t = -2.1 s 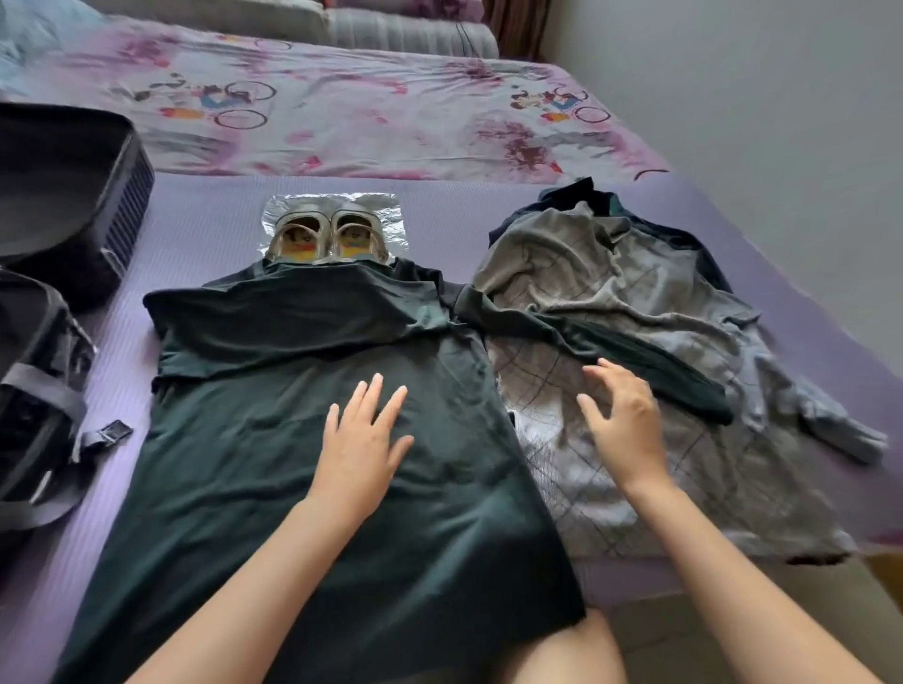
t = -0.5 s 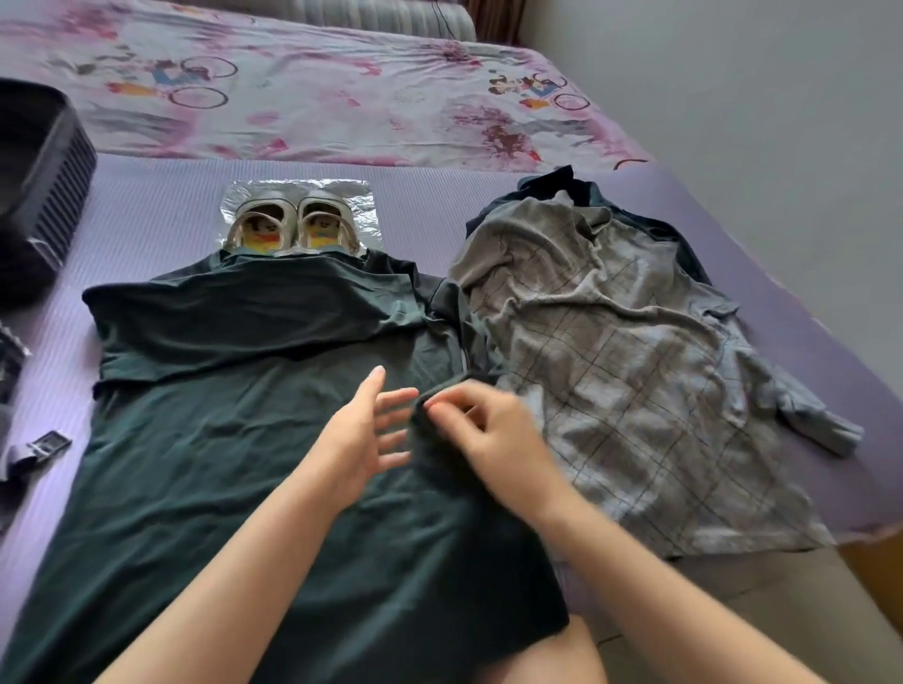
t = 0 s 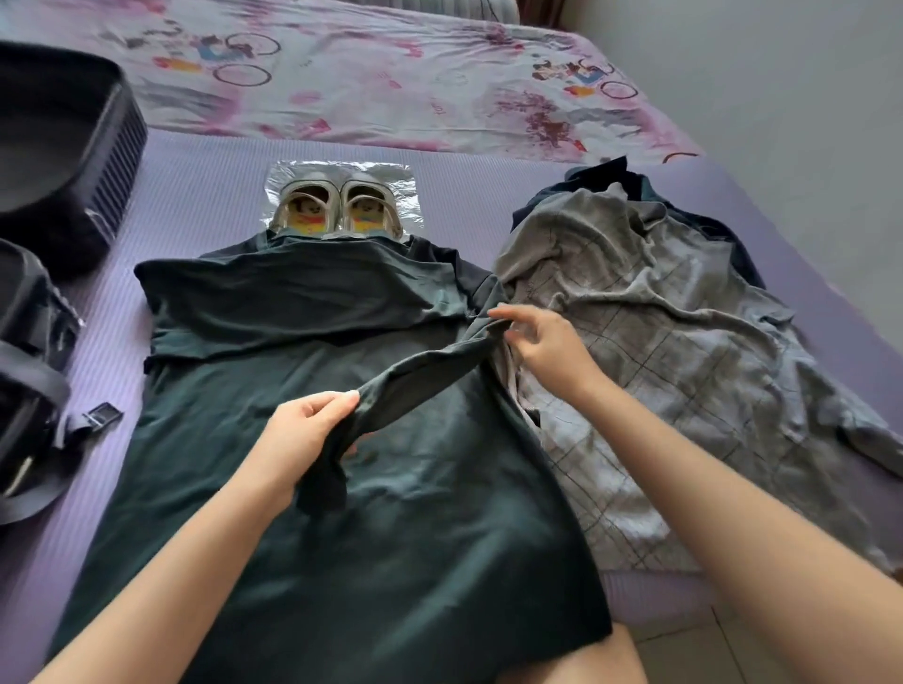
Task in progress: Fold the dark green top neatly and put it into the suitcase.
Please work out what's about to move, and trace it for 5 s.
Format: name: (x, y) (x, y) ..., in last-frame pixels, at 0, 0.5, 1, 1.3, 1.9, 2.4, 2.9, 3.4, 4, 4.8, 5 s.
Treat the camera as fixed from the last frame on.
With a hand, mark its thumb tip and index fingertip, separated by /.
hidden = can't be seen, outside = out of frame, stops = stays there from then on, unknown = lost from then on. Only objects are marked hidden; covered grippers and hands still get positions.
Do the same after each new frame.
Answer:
dark green top: (332, 423) (354, 412) (340, 413) (334, 411) (336, 408) (334, 404) (333, 402) (332, 400) (337, 396) (330, 402) (329, 400)
left hand: (357, 394)/(372, 408) (260, 309)/(274, 306) (252, 338)/(245, 321) (225, 314)/(213, 307) (231, 289)/(219, 280) (209, 302)/(220, 280) (219, 323)/(213, 304) (195, 277)/(189, 271) (199, 267)/(175, 237) (345, 328)/(346, 314) (345, 314)/(342, 312)
right hand: (511, 334)/(489, 313) (466, 244)/(461, 242) (452, 280)/(450, 264) (478, 254)/(475, 253) (429, 259)/(434, 260) (450, 303)/(455, 302) (458, 297)/(442, 286) (433, 282)/(433, 284) (443, 238)/(457, 222) (474, 299)/(478, 299) (480, 292)/(488, 284)

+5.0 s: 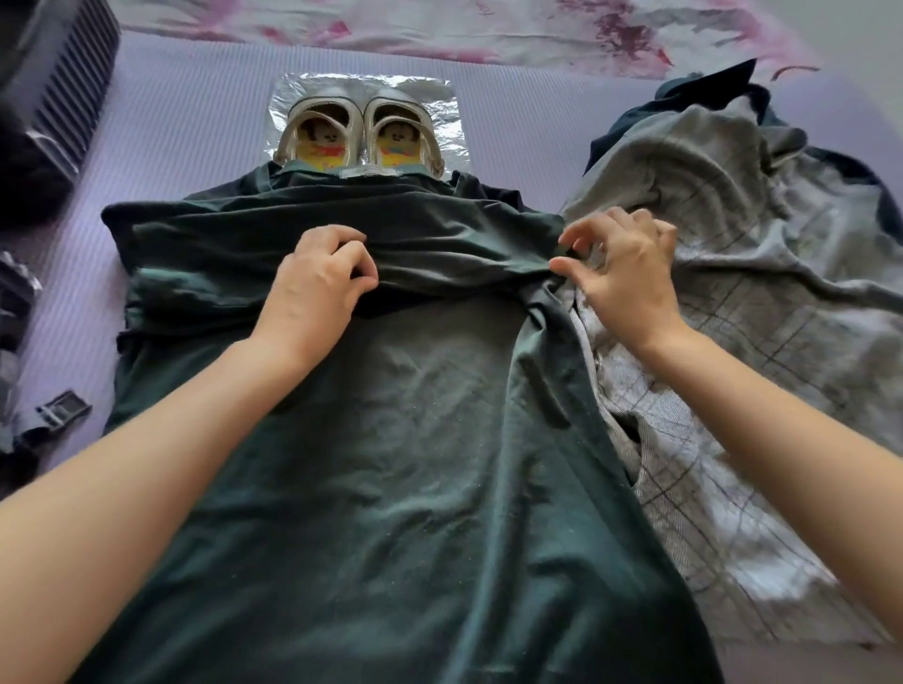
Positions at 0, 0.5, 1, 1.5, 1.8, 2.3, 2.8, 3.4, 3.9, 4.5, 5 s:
dark green top: (350, 395) (354, 393) (353, 387) (353, 387) (352, 390) (360, 386) (352, 418) (315, 439) (315, 444) (449, 411) (427, 416)
left hand: (369, 279)/(366, 276) (362, 279)/(356, 278) (428, 293)/(431, 245) (429, 295)/(425, 240) (413, 286)/(404, 232) (270, 286)/(231, 238) (229, 346)/(207, 289) (113, 555)/(62, 498) (93, 497)/(70, 509) (392, 529)/(383, 470) (244, 615)/(219, 554)
right hand: (550, 252)/(561, 241) (585, 317)/(590, 315) (523, 216)/(510, 218) (592, 174)/(582, 166) (531, 219)/(544, 217) (448, 300)/(463, 244) (401, 335)/(414, 283) (116, 267)/(144, 261) (154, 272)/(166, 263) (417, 254)/(423, 263) (352, 479)/(422, 418)

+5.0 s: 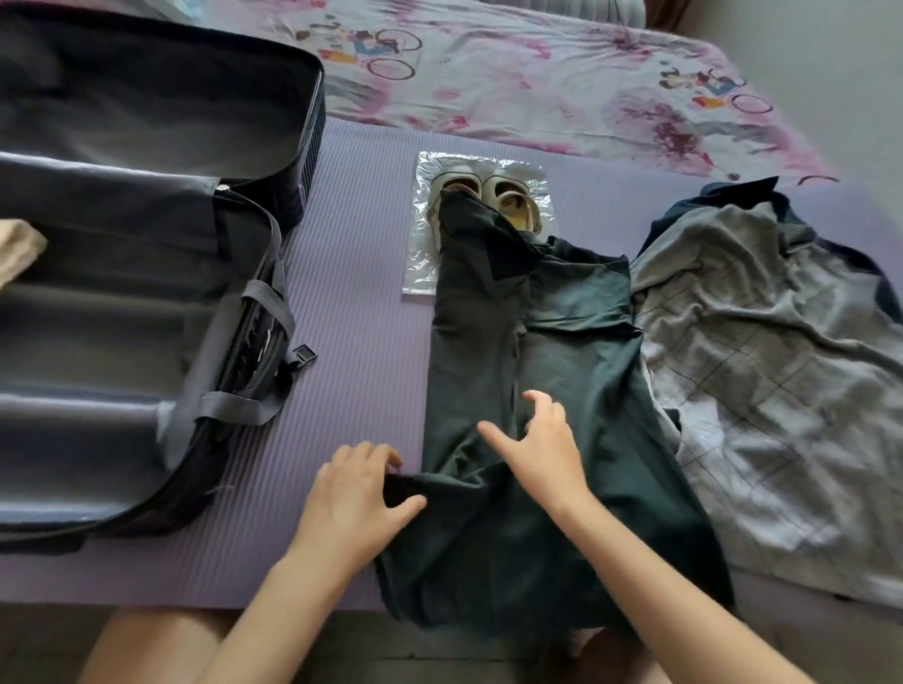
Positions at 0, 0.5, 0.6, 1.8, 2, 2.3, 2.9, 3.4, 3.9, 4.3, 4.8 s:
dark green top: (536, 388) (543, 408) (544, 411) (549, 419) (550, 415) (553, 415) (550, 407) (563, 407) (554, 416) (542, 411) (530, 390)
left hand: (428, 485)/(405, 452) (569, 681)/(558, 653) (540, 669)/(536, 656) (436, 611)/(410, 592) (438, 619)/(407, 596) (461, 521)/(480, 479) (605, 312)/(601, 307) (619, 301)/(586, 290) (592, 291)/(580, 288) (587, 280)/(585, 285) (550, 245)/(542, 243)
right hand: (486, 422)/(527, 393) (554, 514)/(570, 461) (533, 538)/(563, 490) (538, 609)/(547, 553) (544, 614)/(555, 557) (511, 545)/(507, 507) (649, 385)/(661, 396) (646, 439)/(671, 434) (640, 467)/(661, 457) (648, 456)/(663, 445) (590, 452)/(592, 454)

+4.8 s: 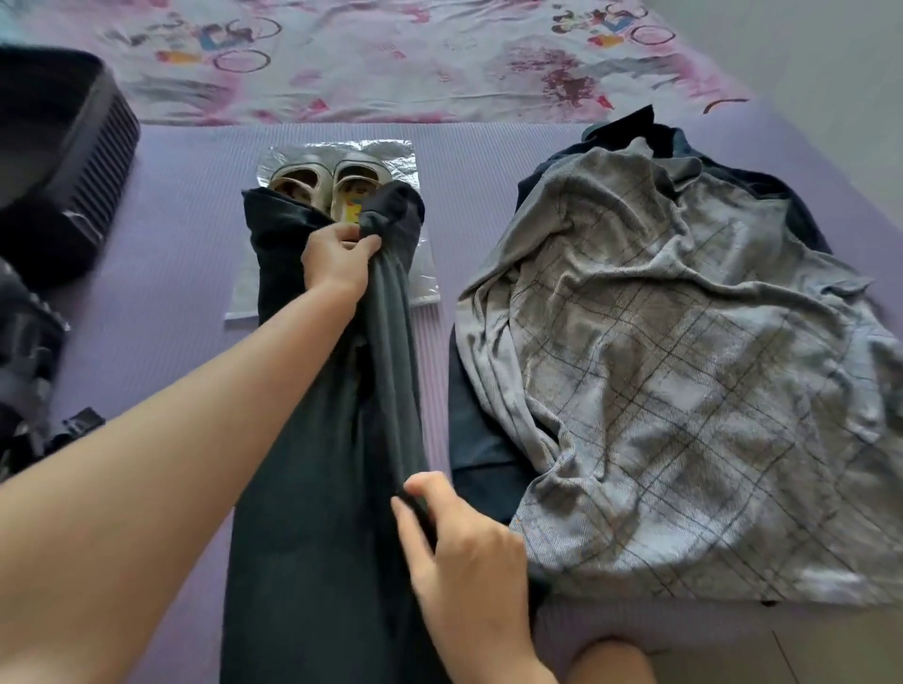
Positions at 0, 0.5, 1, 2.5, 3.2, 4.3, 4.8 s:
dark green top: (339, 423) (326, 415) (327, 417) (310, 468) (307, 464) (311, 519) (263, 480)
left hand: (376, 233)/(372, 232) (334, 238)/(341, 252) (286, 225)/(268, 214) outside outside outside (178, 542)/(189, 535)
right hand: (394, 500)/(406, 498) (319, 579)/(319, 571) (295, 623)/(306, 569) outside (401, 617)/(441, 599) outside (412, 514)/(421, 492)

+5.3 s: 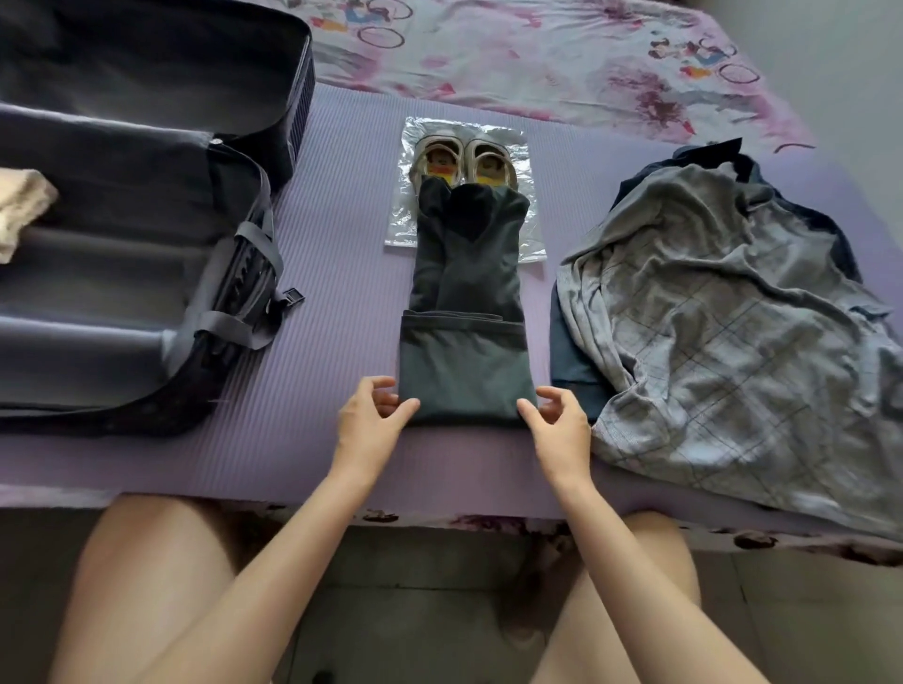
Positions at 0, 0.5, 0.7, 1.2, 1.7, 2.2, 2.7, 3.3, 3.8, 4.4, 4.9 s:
dark green top: (466, 317) (466, 363) (465, 373) (462, 371) (465, 362) (477, 338) (471, 331) (469, 355) (468, 363) (467, 361) (473, 280)
left hand: (413, 397)/(394, 381) (395, 460)/(388, 433) (395, 477)/(384, 442) (413, 506)/(431, 413) (403, 469)/(417, 451) (419, 321)/(419, 322) (406, 362)/(395, 345) (399, 410)/(387, 379) (395, 436)/(383, 398) (405, 435)/(417, 401) (425, 236)/(415, 246)
right hand: (521, 402)/(534, 393) (523, 475)/(529, 481) (517, 491)/(529, 487) (491, 518)/(493, 436) (525, 482)/(506, 450) (549, 337)/(541, 347) (528, 377)/(538, 356) (528, 420)/(537, 401) (529, 441)/(542, 414) (521, 438)/(515, 412) (533, 242)/(533, 257)

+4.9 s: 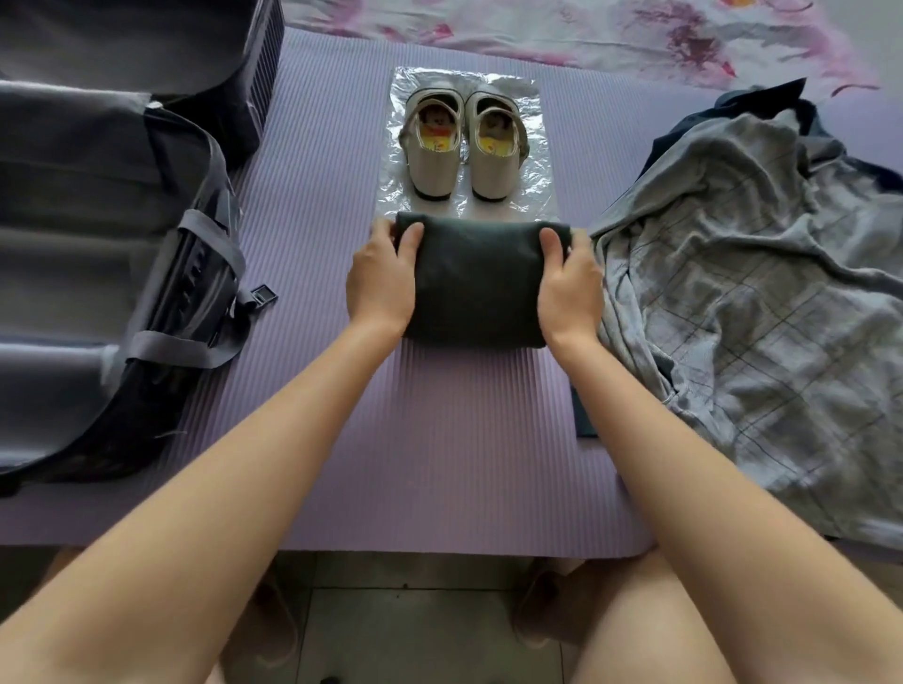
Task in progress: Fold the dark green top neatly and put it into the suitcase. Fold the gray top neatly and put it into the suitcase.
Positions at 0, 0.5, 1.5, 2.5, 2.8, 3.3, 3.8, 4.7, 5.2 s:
dark green top: (477, 279) (468, 294) outside outside outside outside hidden hidden hidden
gray checked top: (776, 310) (776, 310) (776, 310) (776, 310) (776, 310) (776, 310) (776, 310) (778, 345) (772, 330)
left hand: (416, 221)/(405, 232) (418, 244)/(391, 243) outside outside outside outside (419, 251)/(429, 236) (528, 299)/(522, 298) (351, 304)/(351, 287)
right hand: (551, 225)/(550, 242) (530, 257)/(554, 255) (68, 254)/(89, 195) outside outside outside (543, 282)/(545, 259) (531, 410)/(525, 394) (566, 279)/(600, 263)

